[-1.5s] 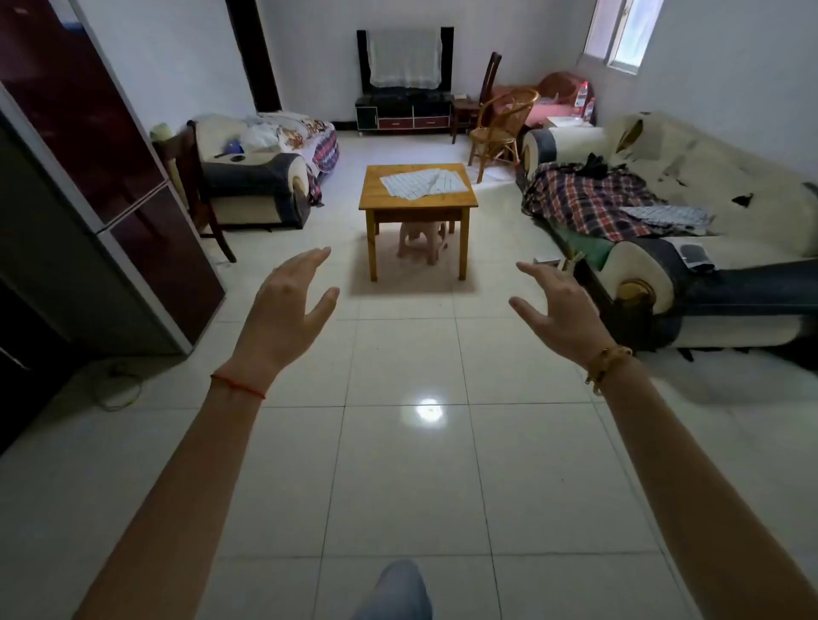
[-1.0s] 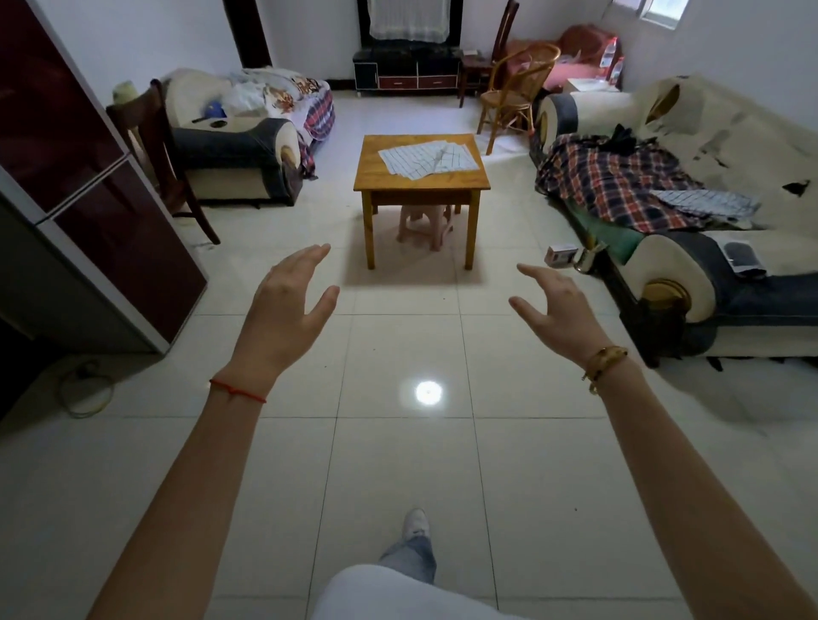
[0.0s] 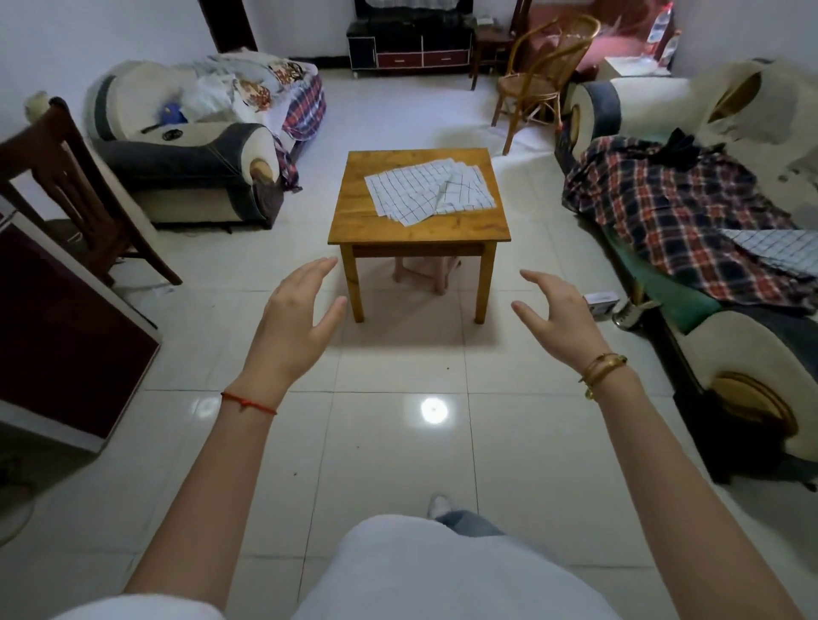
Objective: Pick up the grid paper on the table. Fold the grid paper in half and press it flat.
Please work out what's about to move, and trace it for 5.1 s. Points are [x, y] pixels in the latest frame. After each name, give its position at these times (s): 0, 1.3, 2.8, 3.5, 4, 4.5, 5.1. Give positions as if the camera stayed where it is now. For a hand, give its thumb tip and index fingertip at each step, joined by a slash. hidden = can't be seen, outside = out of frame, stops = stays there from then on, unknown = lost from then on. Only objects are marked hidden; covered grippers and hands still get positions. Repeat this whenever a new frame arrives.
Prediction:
white grid paper sheet: [445, 190] [445, 190] [432, 153] [448, 120] [446, 118] [443, 149] [439, 168]
left hand: [341, 298]/[331, 257] [380, 143]/[382, 131] [420, 132]/[418, 135] [411, 72]/[411, 72] [404, 59]/[405, 60] [407, 82]/[405, 83] [403, 115]/[402, 118]
right hand: [514, 304]/[523, 271] [421, 150]/[424, 147] [428, 135]/[429, 129] [476, 39]/[476, 44] [510, 47]/[509, 51] [499, 77]/[498, 77] [483, 116]/[482, 118]

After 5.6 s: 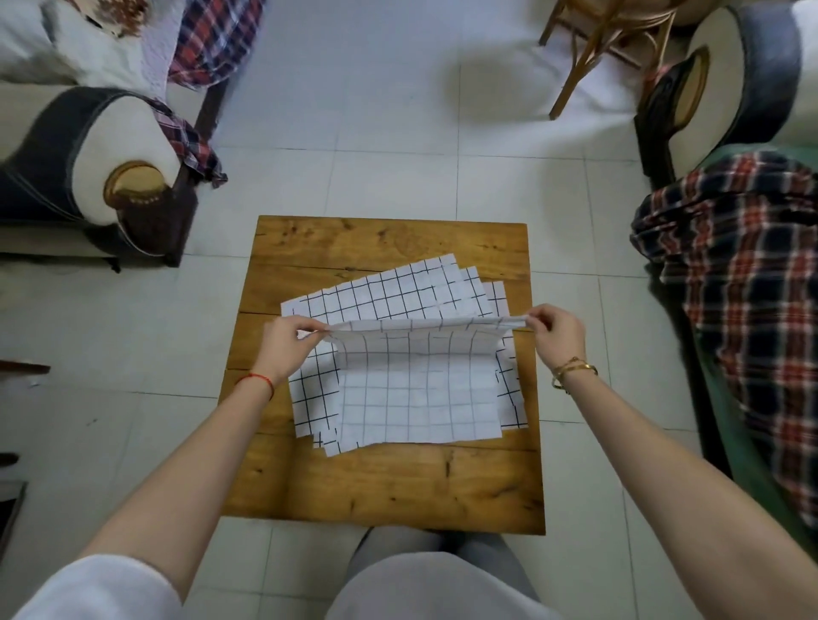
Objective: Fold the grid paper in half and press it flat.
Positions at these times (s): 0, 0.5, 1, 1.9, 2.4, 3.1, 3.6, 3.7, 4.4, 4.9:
white grid paper sheet: [419, 371] [421, 391] [405, 389] [412, 389] [409, 388] [391, 393] [405, 399] [409, 400] [416, 400] [418, 399]
left hand: [325, 331]/[330, 329] [329, 424]/[342, 415] [348, 379]/[352, 352] [361, 377]/[355, 343] [344, 381]/[328, 373] [341, 377]/[332, 356] [414, 388]/[409, 377] [427, 391]/[421, 364] [388, 390]/[383, 351] [391, 388]/[386, 348]
right hand: [530, 319]/[522, 319] [514, 407]/[503, 409] [436, 376]/[434, 354] [458, 359]/[467, 337] [432, 380]/[436, 352] [391, 399]/[397, 359] [426, 375]/[425, 362] [447, 373]/[443, 369] [404, 384]/[400, 359] [448, 377]/[451, 354]

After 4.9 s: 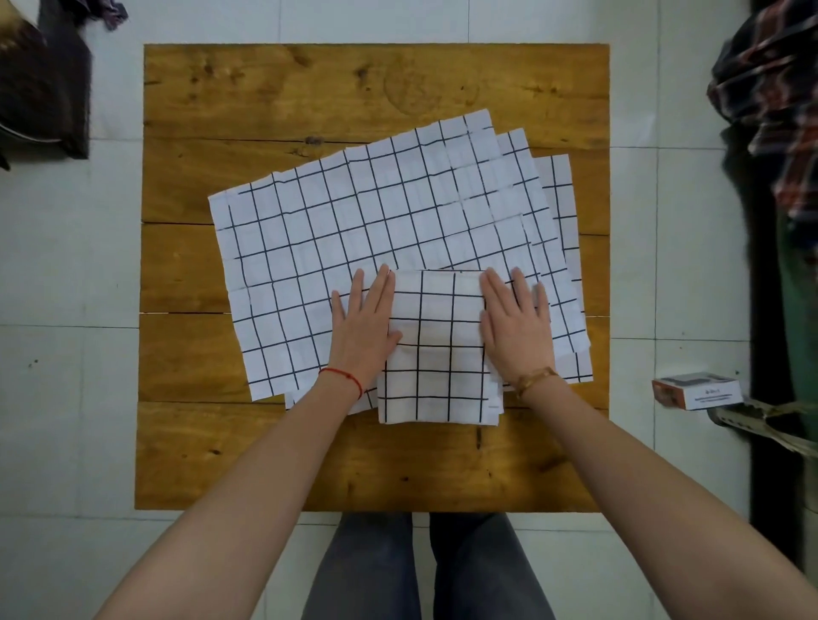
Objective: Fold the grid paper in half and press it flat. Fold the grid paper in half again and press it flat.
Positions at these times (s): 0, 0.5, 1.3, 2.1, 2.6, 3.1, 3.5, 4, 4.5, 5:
white grid paper sheet: [440, 346] [439, 348] [434, 356] [436, 346] [430, 364] [440, 354] stops
left hand: [398, 330]/[387, 272] [392, 337]/[387, 293] [382, 416]/[382, 390] [378, 349]/[366, 338] [363, 341]/[359, 341] [384, 330]/[373, 319] [389, 357]/[381, 304] [394, 370]/[386, 313] [391, 408]/[390, 364] [393, 403]/[393, 373]
right hand: [484, 313]/[487, 276] [429, 324]/[422, 286] [462, 320]/[460, 290] [497, 345]/[508, 338] [503, 345]/[496, 341] [509, 306]/[506, 327] [443, 330]/[436, 293] [482, 350]/[479, 311] [433, 394]/[422, 364] [495, 384]/[490, 373]

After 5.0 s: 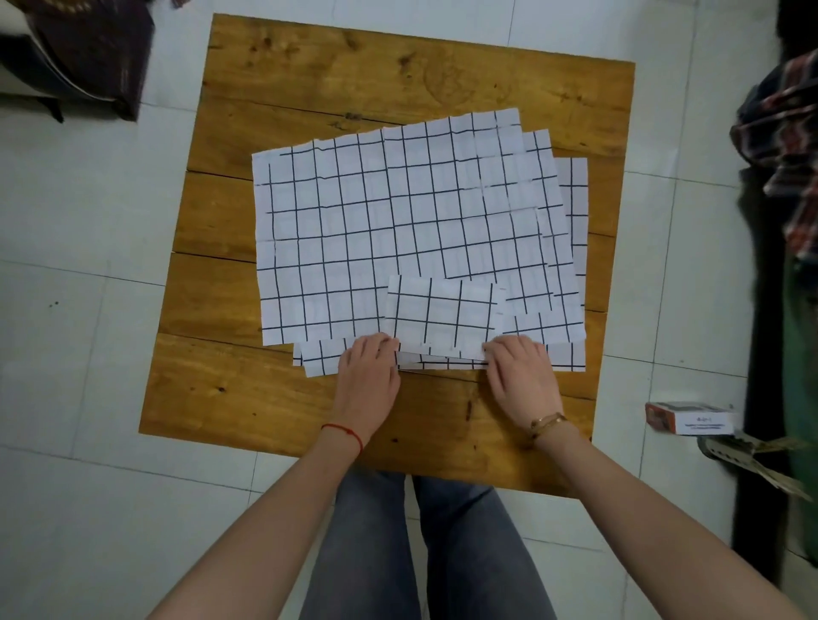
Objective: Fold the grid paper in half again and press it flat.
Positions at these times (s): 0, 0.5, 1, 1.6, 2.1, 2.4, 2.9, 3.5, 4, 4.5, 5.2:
white grid paper sheet: [442, 317] [444, 319] [382, 324] [222, 370] [210, 375] [198, 376] stops
white grid paper sheet: [400, 230] [400, 230] [400, 230] [400, 230] [400, 230] [400, 230] [404, 224] [422, 229] [475, 219] [463, 208] [415, 257]
left hand: [393, 363]/[396, 337] [397, 331]/[383, 322] [320, 302]/[308, 294] [149, 377]/[156, 358] [130, 387]/[132, 357] [180, 365]/[190, 335] [244, 345]/[252, 298] [371, 278]/[354, 284] [280, 187]/[251, 164] unknown
right hand: [490, 358]/[487, 349] [453, 279]/[454, 271] [400, 305]/[404, 304] [226, 384]/[227, 374] [241, 372]/[242, 365] [283, 334]/[298, 319] [310, 323]/[310, 326] [378, 283]/[391, 286] [783, 131]/outside unknown

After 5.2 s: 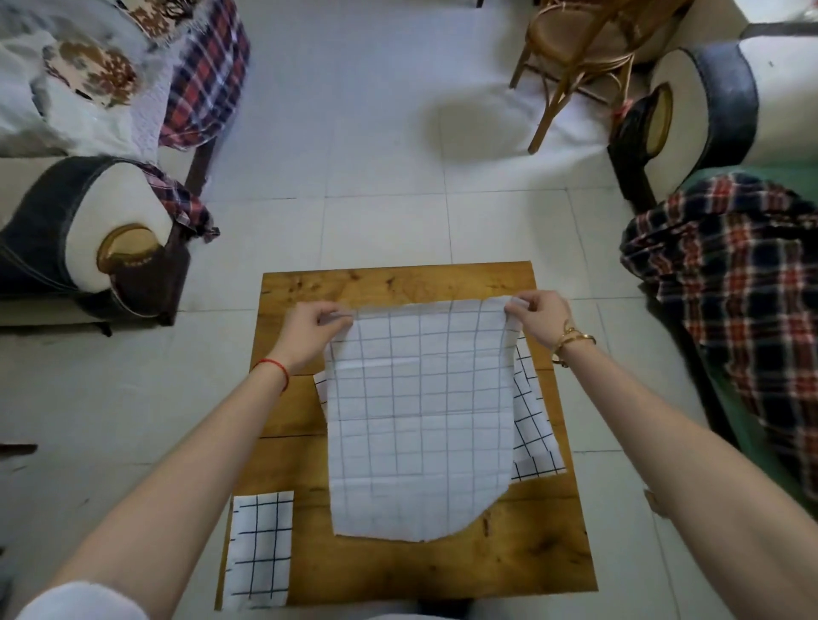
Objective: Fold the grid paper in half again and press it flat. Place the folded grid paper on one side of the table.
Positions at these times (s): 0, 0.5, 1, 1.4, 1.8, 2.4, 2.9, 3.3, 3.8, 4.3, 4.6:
white grid paper sheet: [421, 415] [422, 388] [416, 395] [410, 393] [412, 393] [414, 395] [411, 397] [407, 399] [409, 398] [424, 393] [424, 398]
left hand: [351, 319]/[354, 315] [354, 372]/[362, 370] [356, 438]/[369, 426] [365, 391]/[362, 364] [364, 388]/[355, 357] [360, 385]/[349, 362] [352, 394]/[339, 398] [349, 393]/[347, 403] [396, 395]/[393, 372] [428, 409]/[421, 383] [399, 428]/[400, 399]
right hand: [509, 305]/[519, 321] [496, 363]/[494, 366] [490, 432]/[482, 422] [406, 382]/[406, 359] [374, 383]/[370, 357] [457, 365]/[460, 341] [416, 403]/[415, 370] [408, 408]/[410, 370] [394, 404]/[396, 370] [466, 370]/[461, 399] [456, 388]/[462, 397]

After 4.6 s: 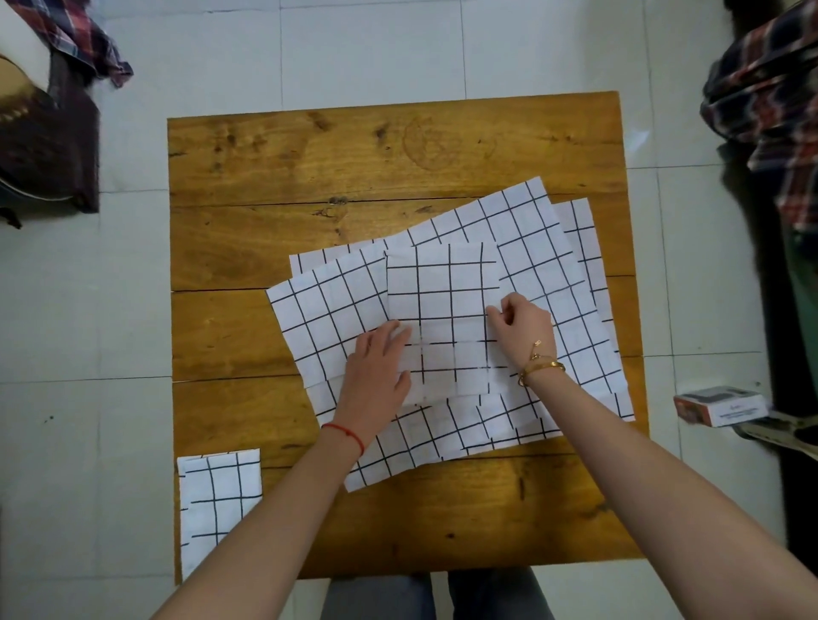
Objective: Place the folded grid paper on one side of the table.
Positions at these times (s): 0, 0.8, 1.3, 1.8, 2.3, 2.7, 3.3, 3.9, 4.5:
white grid paper sheet: [444, 323] [444, 323] [444, 321] [445, 324] [444, 325] [443, 320] [466, 327] [475, 394] [470, 387]
left hand: [406, 368]/[407, 326] [409, 330]/[389, 255] [395, 323]/[396, 281] [395, 440]/[400, 401] [398, 338]/[386, 331] [393, 322]/[385, 323] [407, 347]/[398, 338] [428, 389]/[411, 366] [433, 400]/[419, 351]
right hand: [492, 308]/[502, 320] [446, 293]/[447, 252] [444, 299]/[434, 265] [447, 304]/[433, 265] [501, 318]/[510, 319] [496, 314]/[503, 314] [532, 341]/[531, 303] [519, 345]/[548, 366] [449, 394]/[440, 349]

